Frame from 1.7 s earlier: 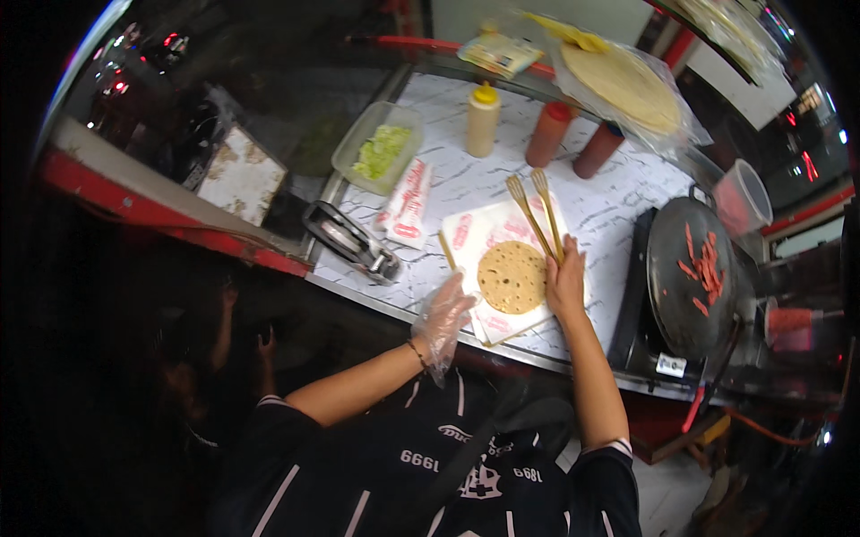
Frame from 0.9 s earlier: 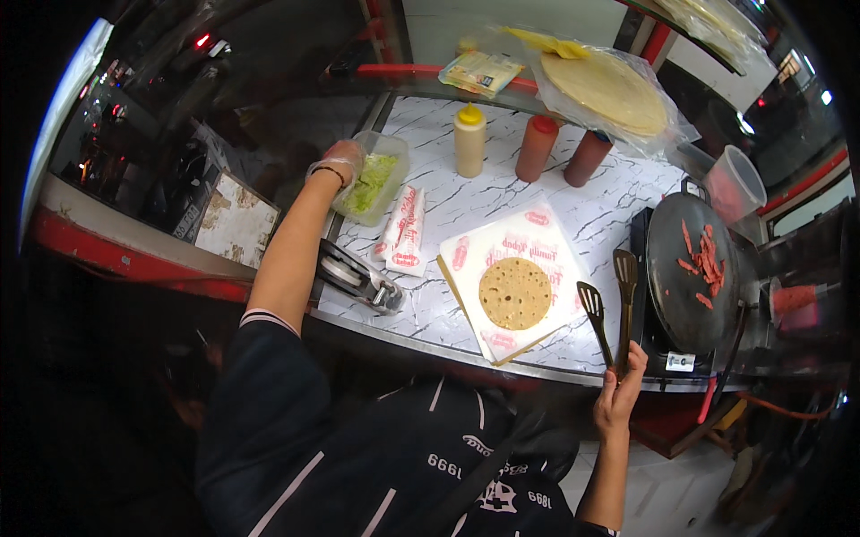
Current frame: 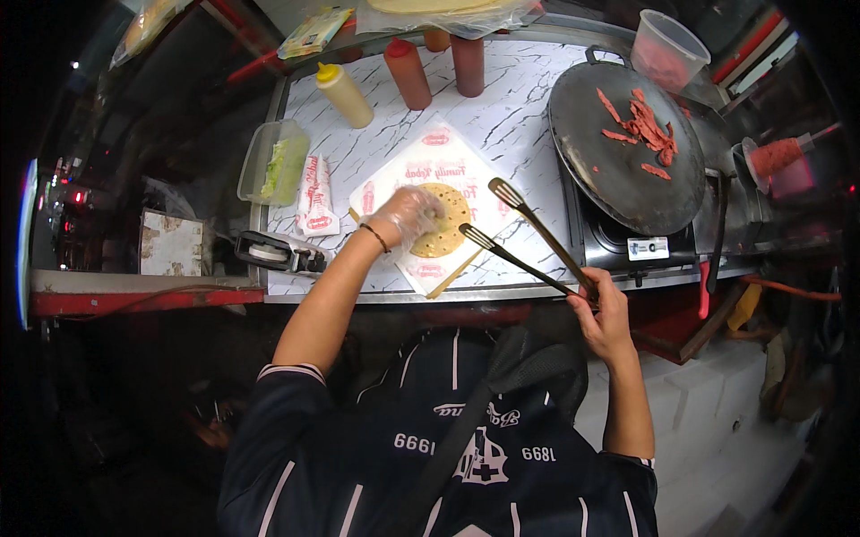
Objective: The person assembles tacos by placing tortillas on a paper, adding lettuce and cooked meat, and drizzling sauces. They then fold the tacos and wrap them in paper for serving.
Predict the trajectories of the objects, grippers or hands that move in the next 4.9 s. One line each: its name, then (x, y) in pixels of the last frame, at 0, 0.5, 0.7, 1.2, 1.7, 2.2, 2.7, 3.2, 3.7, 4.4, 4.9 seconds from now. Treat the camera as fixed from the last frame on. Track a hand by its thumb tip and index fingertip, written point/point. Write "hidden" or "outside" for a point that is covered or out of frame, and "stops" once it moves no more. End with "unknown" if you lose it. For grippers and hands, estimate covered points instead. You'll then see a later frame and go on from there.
gold metal tongs: (533, 252) (492, 229) (485, 243) (703, 189) (689, 146) (689, 137) (726, 136) (505, 221) (487, 241) (717, 164) (725, 145)
small bunch of red meat strips: hidden hidden hidden hidden (677, 120) (675, 118) (710, 103) (452, 205) (430, 234) stops
left hand: (429, 225)/(437, 212) (409, 222)/(422, 197) (412, 228)/(419, 209) (410, 214)/(413, 195) (385, 205)/(374, 179) (372, 240)/(361, 217) (351, 267)/(341, 248) (394, 228)/(391, 210) (420, 245)/(419, 213) (404, 241)/(391, 205) (376, 266)/(354, 230)
right hand: (569, 297)/(579, 274) (522, 262)/(528, 244) (518, 268)/(524, 251) (707, 247)/(717, 233) (700, 170)/(703, 173) (696, 160)/(699, 161) (736, 164)/(737, 156) (560, 247)/(554, 223) (536, 268)/(531, 239) (721, 187)/(724, 189) (735, 169)/(733, 160)

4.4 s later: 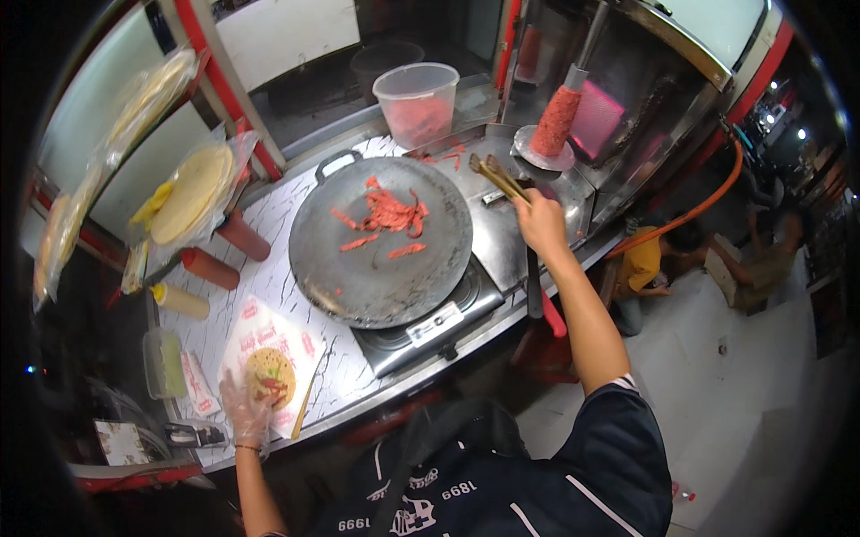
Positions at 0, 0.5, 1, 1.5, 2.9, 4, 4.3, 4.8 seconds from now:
gold metal tongs: (501, 180) (487, 160) (304, 378) (425, 263) (390, 237) (508, 197) (568, 177) (577, 184)
pile of red meat strips: (387, 212) (387, 212) (387, 212) (387, 212) (377, 221) (365, 206) stops
left hand: (270, 398)/(246, 374) (255, 425)/(226, 404) (286, 403)/(258, 363) (252, 385)/(231, 364) (237, 393)/(224, 379) (254, 411)/(240, 397) (261, 396)/(246, 380) (268, 399)/(251, 385)
right hand: (516, 200)/(526, 196) (509, 176)/(507, 167) (332, 387)/(322, 372) (460, 287)/(466, 268) (414, 262)/(419, 244) (521, 224)/(527, 209) (571, 197)/(577, 194) (584, 206)/(588, 201)

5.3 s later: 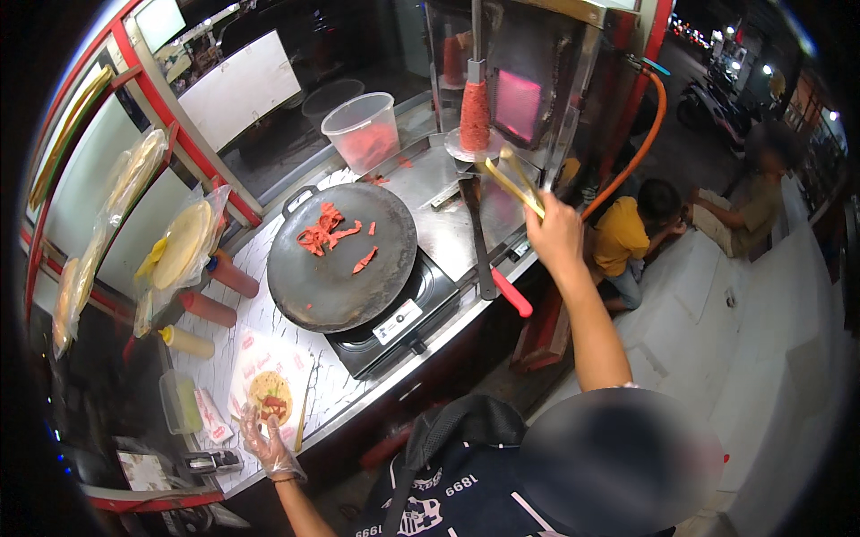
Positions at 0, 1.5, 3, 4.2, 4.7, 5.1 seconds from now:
gold metal tongs: (517, 185) (428, 259) stops
dark sauce bottle with blue cap: (234, 278) (272, 246) (284, 241) (228, 287) stops
mayonnaise bottle with yellow cap: (188, 342) (188, 342) (188, 342) (227, 365) (243, 371) (238, 372)
left hand: (270, 418)/(255, 406) outside/(354, 535) (323, 528)/(322, 525) (332, 521)/(331, 520) (331, 529)/(334, 523) (314, 519)/(315, 509)
right hand: (528, 204)/(537, 197) (259, 277)/(269, 251) (279, 252)/(274, 258) (249, 358)/(244, 327) (267, 372)/(263, 342) (263, 371)/(261, 347)

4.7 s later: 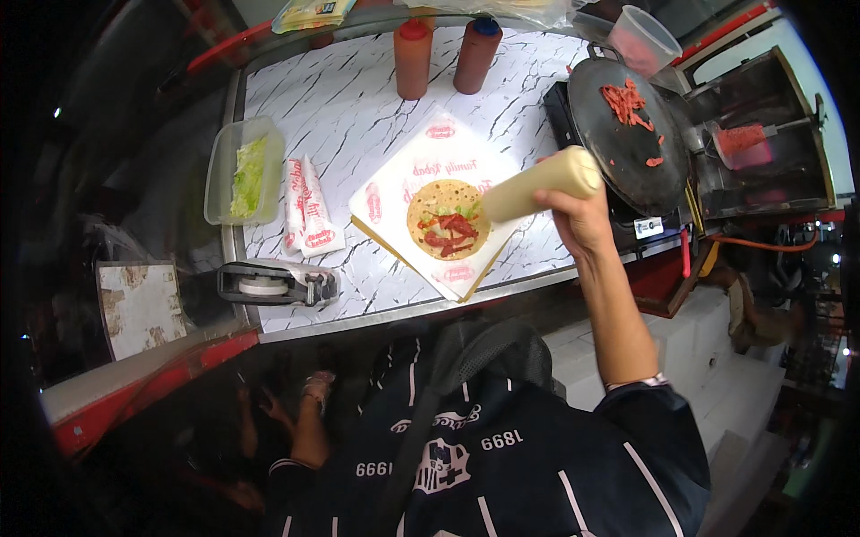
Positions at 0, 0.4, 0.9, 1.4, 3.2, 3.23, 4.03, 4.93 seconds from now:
small toasted tortilla: (447, 219) (447, 219) (447, 219) (447, 219) (447, 219) (447, 219) (468, 218) (472, 211)
mayonnaise bottle with yellow cap: (540, 188) (546, 188) (530, 183) (498, 182) (347, 90) stops
left hand: (328, 383)/(332, 376) (315, 367)/(318, 354) (333, 370)/(330, 363) (339, 379)/(336, 377) (373, 245)/(381, 241) (377, 237)/(385, 238) (425, 231)/(424, 220) (451, 228)/(467, 216)
right hand: (533, 200)/(543, 162) (545, 200)/(558, 170) (536, 188)/(550, 152) (497, 189)/(506, 148) (515, 200)/(526, 189) (513, 204)/(526, 193) (503, 198)/(509, 192) (464, 166)/(457, 153)

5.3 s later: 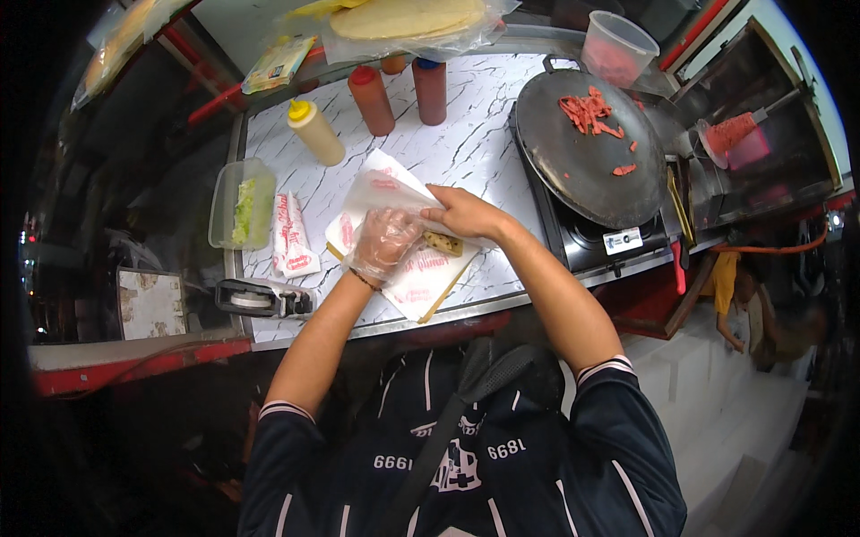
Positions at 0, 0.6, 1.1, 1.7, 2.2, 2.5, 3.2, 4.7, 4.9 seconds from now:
small toasted tortilla: (438, 242) (432, 257) (415, 276) (419, 274) (416, 273) hidden hidden hidden hidden
white wrapping paper with red print: (396, 215) (413, 232) (408, 232) (409, 228) (411, 229) (415, 224) (409, 232) (415, 204) (405, 207)
left hand: (418, 242)/(419, 229) (419, 262)/(422, 250) (407, 301)/(411, 283) (398, 303)/(414, 282) (405, 299)/(414, 282) (408, 264)/(411, 257) (412, 269)/(414, 254) (373, 221)/(377, 214) (374, 231)/(371, 223)
right hand: (422, 213)/(419, 198) (440, 322)/(429, 312) (431, 299)/(431, 290) (435, 313)/(427, 301) (431, 294)/(430, 284) (435, 262)/(437, 258) (428, 256)/(429, 240) (408, 221)/(407, 213) (402, 214)/(405, 209)

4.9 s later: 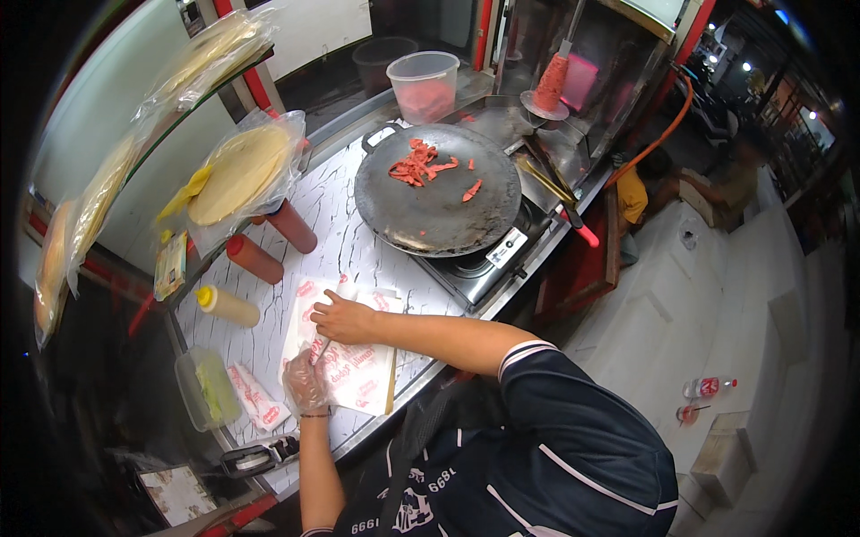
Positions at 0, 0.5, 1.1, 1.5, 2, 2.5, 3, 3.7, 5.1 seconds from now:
gold metal tongs: (544, 179) (544, 179) (567, 168) (471, 153) (469, 150) (437, 147) (517, 176) (499, 126) (496, 180)
white wrapping paper with red print: (327, 328) (318, 309) (298, 351) (302, 348) (301, 354) (297, 355) (302, 350) (297, 356) (310, 348)
pile of red meat strips: (417, 164) (417, 164) (417, 164) (422, 162) (458, 153) (472, 130) stops
left hand: (314, 360)/(309, 355) (308, 336)/(299, 326) (326, 364)/(324, 367) (333, 363)/(331, 367) (327, 368)/(325, 371) (329, 368)/(328, 370) (333, 366)/(333, 369) (327, 368)/(325, 370) (337, 367)/(333, 365)
right hand: (327, 335)/(327, 330) (384, 279)/(379, 273) (582, 182)/(579, 171) (503, 164)/(495, 152) (500, 164)/(494, 152) (469, 156)/(463, 142) (551, 183)/(544, 169) (525, 137)/(520, 131) (519, 210)/(516, 190)

